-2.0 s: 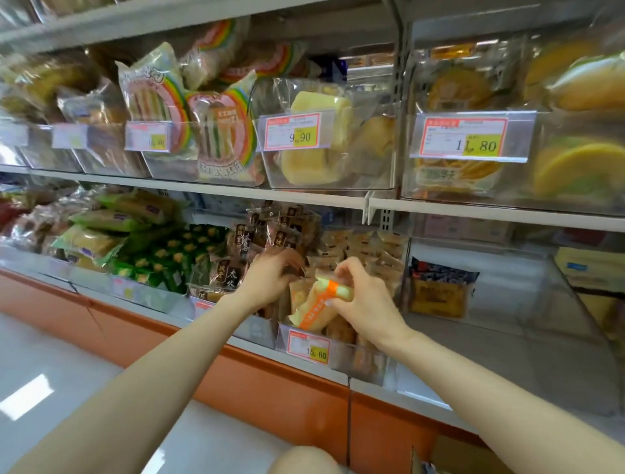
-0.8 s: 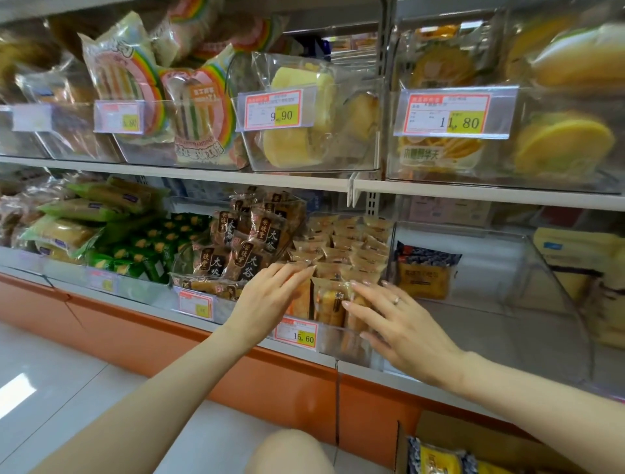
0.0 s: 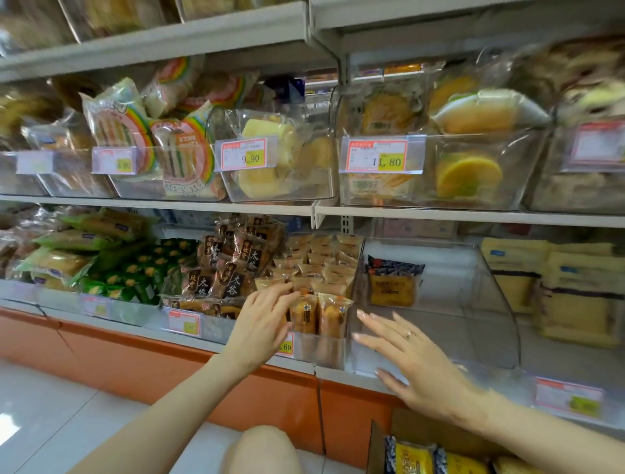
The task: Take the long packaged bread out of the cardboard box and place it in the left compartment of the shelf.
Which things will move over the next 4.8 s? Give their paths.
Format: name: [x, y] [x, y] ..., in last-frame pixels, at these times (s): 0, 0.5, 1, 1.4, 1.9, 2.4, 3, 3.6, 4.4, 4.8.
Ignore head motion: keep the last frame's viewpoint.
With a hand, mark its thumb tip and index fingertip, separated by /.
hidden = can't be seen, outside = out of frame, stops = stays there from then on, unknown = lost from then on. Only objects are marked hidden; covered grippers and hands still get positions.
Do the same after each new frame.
long bread packet with orange stripe: hidden outside outside outside outside outside [429, 387] [365, 342] [408, 348] [409, 354]
left hand: [291, 331]/[297, 297] [437, 395]/[435, 379] [467, 473]/[463, 457] [481, 472]/[474, 458] outside outside [431, 424]/[421, 395] [296, 315]/[295, 316] [342, 324]/[340, 312] [306, 318]/[301, 332]
right hand: [375, 370]/[353, 332] [493, 438]/[469, 403] outside/[538, 450] outside/[548, 461] outside [504, 467]/[490, 444] [427, 399]/[422, 371] [357, 344]/[359, 333] [405, 346]/[404, 340] [404, 353]/[402, 345]

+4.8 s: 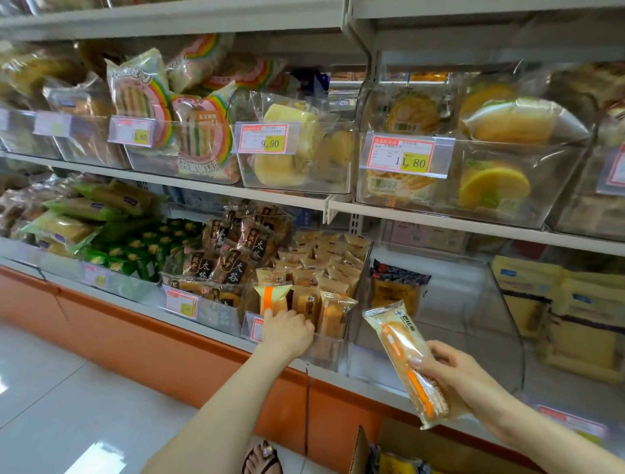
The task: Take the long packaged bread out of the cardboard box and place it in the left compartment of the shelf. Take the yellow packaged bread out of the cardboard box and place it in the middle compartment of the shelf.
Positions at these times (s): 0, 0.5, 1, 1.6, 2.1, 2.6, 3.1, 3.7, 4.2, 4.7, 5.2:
long bread packet with orange stripe: [272, 301] hidden hidden [281, 297] [282, 298] hidden hidden [268, 295] [270, 295] [285, 306] [285, 306]
long bread packet with orange stripe: [410, 364] [332, 309] [315, 302] [346, 322] [339, 312] [325, 283] [330, 287] [302, 301] [303, 311] stops
left hand: [305, 314]/[299, 327] [284, 273]/[293, 272] [290, 283]/[275, 271] [282, 303]/[277, 300] [288, 283]/[284, 273] [310, 296]/[288, 261] [315, 309]/[299, 289] [308, 302]/[295, 274] [308, 316]/[304, 288] [305, 310]/[296, 285] [413, 381]/[410, 360]
right hand: [404, 362]/[402, 354] [326, 324]/[333, 297] [326, 322]/[313, 280] [362, 333]/[358, 310] [353, 324]/[350, 299] [338, 291]/[338, 268] [335, 287]/[346, 250] [304, 302]/[301, 284] [325, 309]/[309, 295] [359, 309]/[341, 283] [505, 421]/[490, 389]

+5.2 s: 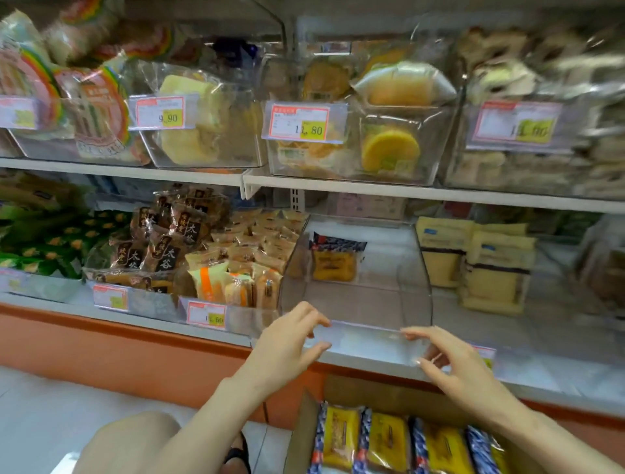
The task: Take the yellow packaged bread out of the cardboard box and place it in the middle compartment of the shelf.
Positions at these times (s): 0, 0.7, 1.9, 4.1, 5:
yellow bread packet with blueberry print: [388, 442] [388, 442] [387, 441] [336, 269] [328, 257]
yellow bread packet with blueberry print: [447, 452] [447, 452] [440, 446] [468, 318] [354, 266]
left hand: [333, 337]/[332, 319] [391, 402]/[390, 390] [381, 444]/[384, 435] [328, 259]/[339, 254] [336, 293]/[337, 285]
right hand: [413, 358]/[397, 333] [445, 407]/[431, 387] [442, 460]/[436, 431] [480, 320]/[474, 302] [357, 259]/[355, 245]

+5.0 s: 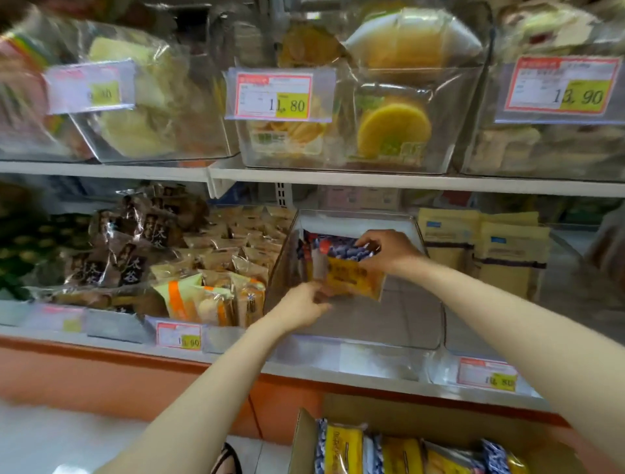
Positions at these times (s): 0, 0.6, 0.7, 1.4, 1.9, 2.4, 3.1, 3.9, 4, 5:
yellow bread packet with blueberry print: [352, 271] [335, 283] [333, 283] [328, 283] stops
left hand: [331, 303]/[332, 292] [331, 302]/[333, 295] [326, 298]/[332, 293] [328, 304]/[330, 288] [325, 298]/[333, 284] [319, 296]/[322, 274] [373, 459]/[380, 443] outside outside outside/[383, 441]
right hand: [355, 261]/[352, 245] [340, 283]/[371, 267] [330, 286]/[368, 258] [331, 278]/[357, 245] [336, 273]/[367, 252] [338, 282]/[355, 254] outside/[410, 452] outside outside outside

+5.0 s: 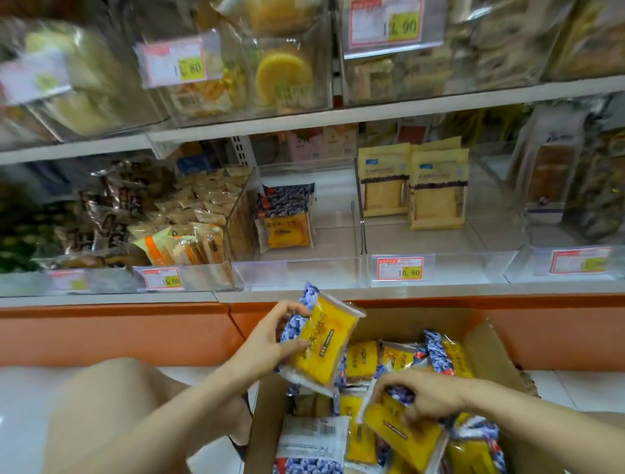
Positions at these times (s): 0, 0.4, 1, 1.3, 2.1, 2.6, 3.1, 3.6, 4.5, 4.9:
yellow bread packet with blueberry print: [322, 340] [286, 209] [286, 234] [279, 235] hidden hidden hidden hidden hidden hidden
yellow bread packet with blueberry print: [402, 428] [364, 332] [335, 257] [318, 233] [277, 249] stops
yellow bread packet with blueberry print: [314, 362] [314, 362] [314, 362] [314, 362] [314, 362] [314, 362] [314, 362] [323, 359] [288, 307] [284, 221]
yellow bread packet with blueberry print: [360, 360] [360, 360] [360, 360] [360, 360] [360, 360] [360, 360] [360, 360] [362, 363] [374, 353] [373, 345]
left hand: [307, 341]/[309, 318] [275, 211]/[282, 191] [279, 223]/[297, 218] [261, 215]/[270, 205] [214, 213]/[225, 210] [244, 217]/[252, 213] [322, 352]/[322, 329] [322, 366]/[309, 345] [274, 311]/[282, 288] [264, 220]/[283, 208]
right hand: [397, 419]/[370, 398] [362, 319]/[345, 304] [334, 264]/[332, 245] [329, 251]/[317, 229] [283, 254]/[260, 252] [294, 240]/[273, 230] [367, 353]/[352, 336] [359, 364]/[359, 343] [377, 355]/[355, 332] [372, 345]/[354, 314]

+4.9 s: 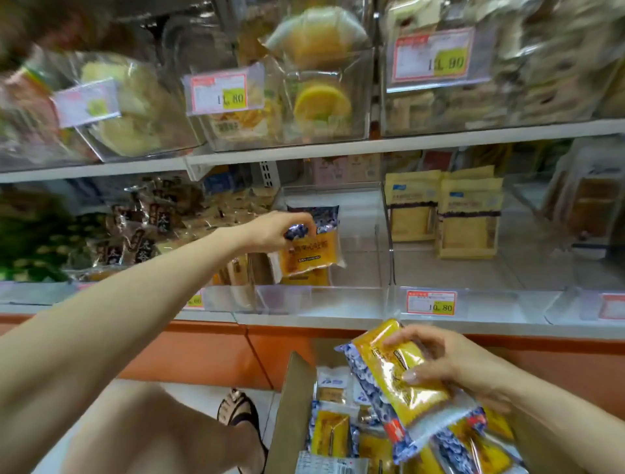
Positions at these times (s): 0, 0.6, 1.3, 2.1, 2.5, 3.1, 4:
yellow bread packet with blueberry print: [311, 246] [307, 278] hidden hidden hidden hidden hidden
yellow bread packet with blueberry print: [402, 386] [401, 371] [343, 259] [298, 290] [300, 292] [295, 286] [295, 286]
yellow bread packet with blueberry print: [329, 433] [329, 433] [329, 433] [329, 433] [329, 433] [333, 435] [364, 431]
yellow bread packet with blueberry print: [376, 455] [376, 455] [376, 455] [376, 455] [376, 455] [376, 455] [399, 461]
left hand: [291, 244]/[310, 233] [289, 260]/[304, 257] [327, 268]/[337, 240] [286, 279]/[292, 284] [305, 266]/[316, 264] [324, 422]/[320, 387] [347, 440]/[345, 412]
right hand: [405, 389]/[384, 352] [403, 373]/[387, 338] [364, 281]/[360, 239] [334, 288]/[328, 271] [325, 281]/[328, 278] [386, 466]/[370, 420] [408, 448]/[381, 404]

